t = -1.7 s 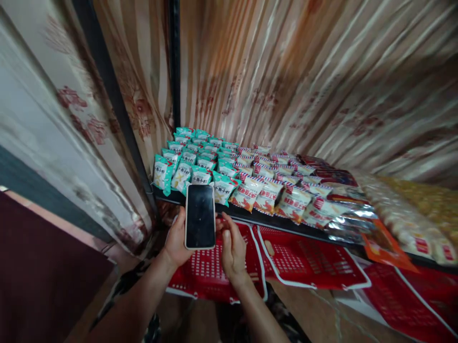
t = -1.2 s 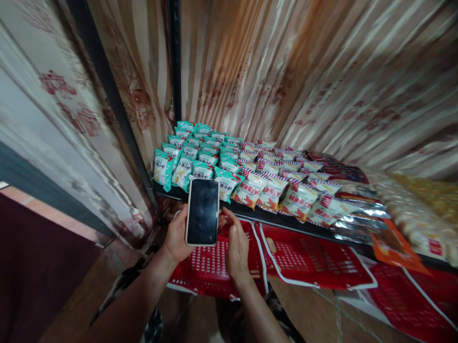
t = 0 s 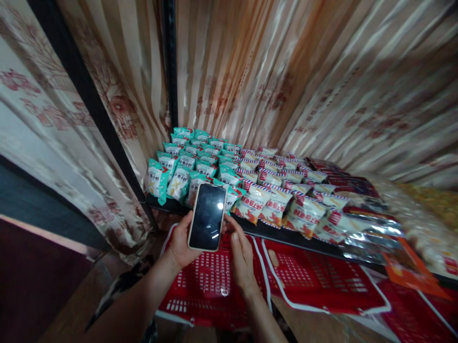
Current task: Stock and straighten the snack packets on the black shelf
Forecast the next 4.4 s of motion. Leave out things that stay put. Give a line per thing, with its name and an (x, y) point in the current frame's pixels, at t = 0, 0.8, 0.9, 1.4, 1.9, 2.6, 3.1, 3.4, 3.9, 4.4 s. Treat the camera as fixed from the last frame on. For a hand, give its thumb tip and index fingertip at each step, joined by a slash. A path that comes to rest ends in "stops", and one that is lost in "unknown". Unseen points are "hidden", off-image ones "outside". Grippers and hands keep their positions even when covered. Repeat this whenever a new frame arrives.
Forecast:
smartphone in a pale case: (208, 217) (208, 219) (208, 219) (210, 220) (213, 218) (213, 221) (216, 227) (217, 227) stops
left hand: (195, 211)/(212, 213) (196, 212)/(216, 213) (196, 212)/(216, 213) (197, 212)/(217, 215) (198, 210)/(222, 215) (200, 212)/(224, 218) (202, 216)/(227, 223) (204, 218)/(225, 219) (207, 220)/(223, 219) (207, 221)/(224, 219)
right hand: (232, 233)/(225, 217) (233, 238)/(228, 219) (232, 239)/(226, 220) (238, 236)/(229, 221) (242, 235)/(231, 221) unknown

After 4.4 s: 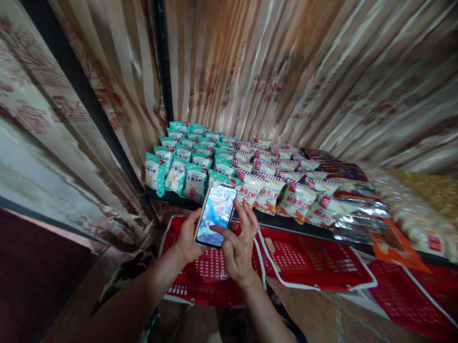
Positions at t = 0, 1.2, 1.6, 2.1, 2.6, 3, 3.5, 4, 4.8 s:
smartphone in a pale case: (216, 215) (211, 210) (207, 207) (206, 204) (205, 202) (208, 201) (210, 204) (210, 205) (207, 217)
left hand: (204, 208)/(219, 207) (197, 204)/(218, 201) (194, 202)/(216, 199) (193, 200)/(215, 196) (193, 199)/(212, 193) (196, 197)/(215, 193) (199, 199)/(218, 196) (199, 201)/(217, 198) (195, 214)/(212, 209)
right hand: (225, 239)/(210, 229) (248, 227)/(254, 201) (242, 230)/(238, 204) (238, 231)/(232, 206) (233, 230)/(227, 205) (237, 229)/(230, 205) (239, 229)/(232, 204) (238, 231)/(231, 206) (241, 243)/(231, 215)

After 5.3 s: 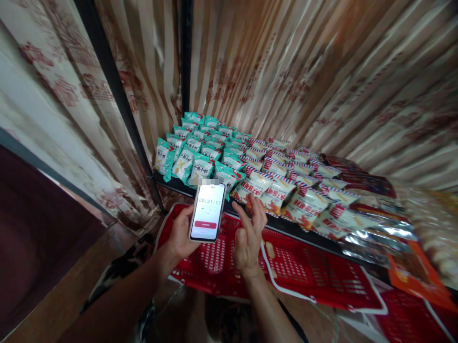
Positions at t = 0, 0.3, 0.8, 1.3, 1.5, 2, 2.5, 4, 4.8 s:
smartphone in a pale case: (208, 212) (208, 211) (207, 210) (206, 211) (207, 212) (209, 214) (215, 237) hidden hidden
left hand: (198, 206)/(212, 205) (197, 205)/(215, 202) (197, 203)/(213, 202) (196, 204)/(210, 204) (197, 205)/(212, 205) (200, 207)/(212, 207) (211, 228)/(221, 234) unknown
right hand: (242, 230)/(234, 204) (241, 225)/(234, 201) (239, 221)/(232, 198) (236, 220)/(229, 198) (237, 221)/(230, 198) (240, 222)/(233, 198) (253, 225)/(245, 200) (270, 203)/(262, 185) (277, 205)/(268, 186)

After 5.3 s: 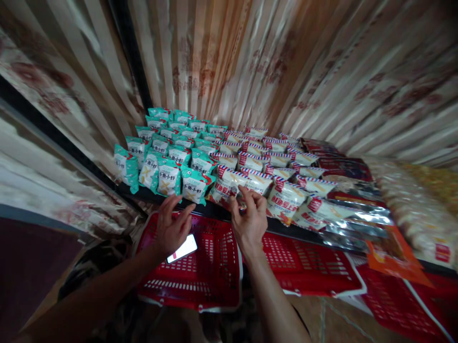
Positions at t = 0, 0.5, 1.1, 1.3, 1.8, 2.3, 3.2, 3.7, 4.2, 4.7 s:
left hand: (190, 216)/(196, 207) (195, 196)/(197, 183) (194, 199)/(200, 186) (195, 202)/(198, 188) (191, 199)/(195, 185) (188, 201)/(193, 186) (189, 210)/(193, 194) (195, 209)/(201, 194) (221, 217)/(231, 202) (230, 211)/(243, 197)
right hand: (235, 198)/(240, 187) (227, 195)/(233, 182) (216, 185)/(219, 171) (182, 164)/(181, 156) (151, 157)/(152, 151) (117, 159)/(126, 152) (224, 204)/(222, 189) (224, 204)/(220, 191) (250, 214)/(250, 198) (250, 212)/(245, 195)

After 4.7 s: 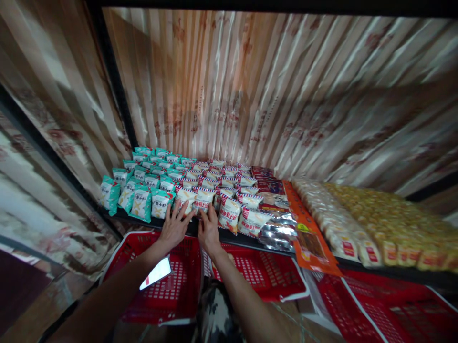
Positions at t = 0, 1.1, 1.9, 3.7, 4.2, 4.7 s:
dark red foil snack packet: hidden (277, 188) (277, 188) (287, 182) stops
left hand: (188, 223)/(196, 210) (217, 234)/(228, 224) (242, 238)/(253, 229) unknown
right hand: (202, 222)/(199, 209) (232, 237)/(230, 220) (262, 232)/(259, 216) (277, 205)/(268, 201) (281, 200)/(273, 196) (291, 202)/(284, 195)

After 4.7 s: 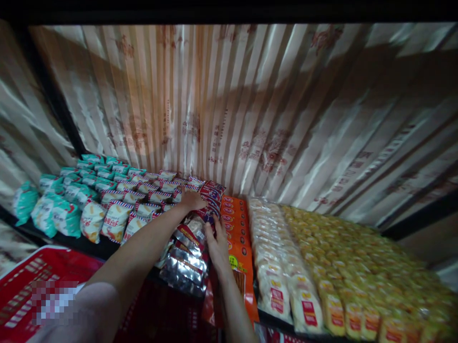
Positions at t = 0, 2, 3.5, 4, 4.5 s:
left hand: (209, 203)/(202, 201) (208, 204)/(209, 199) (221, 197)/(221, 193) (212, 226)/(213, 211) (199, 268)/(199, 240)

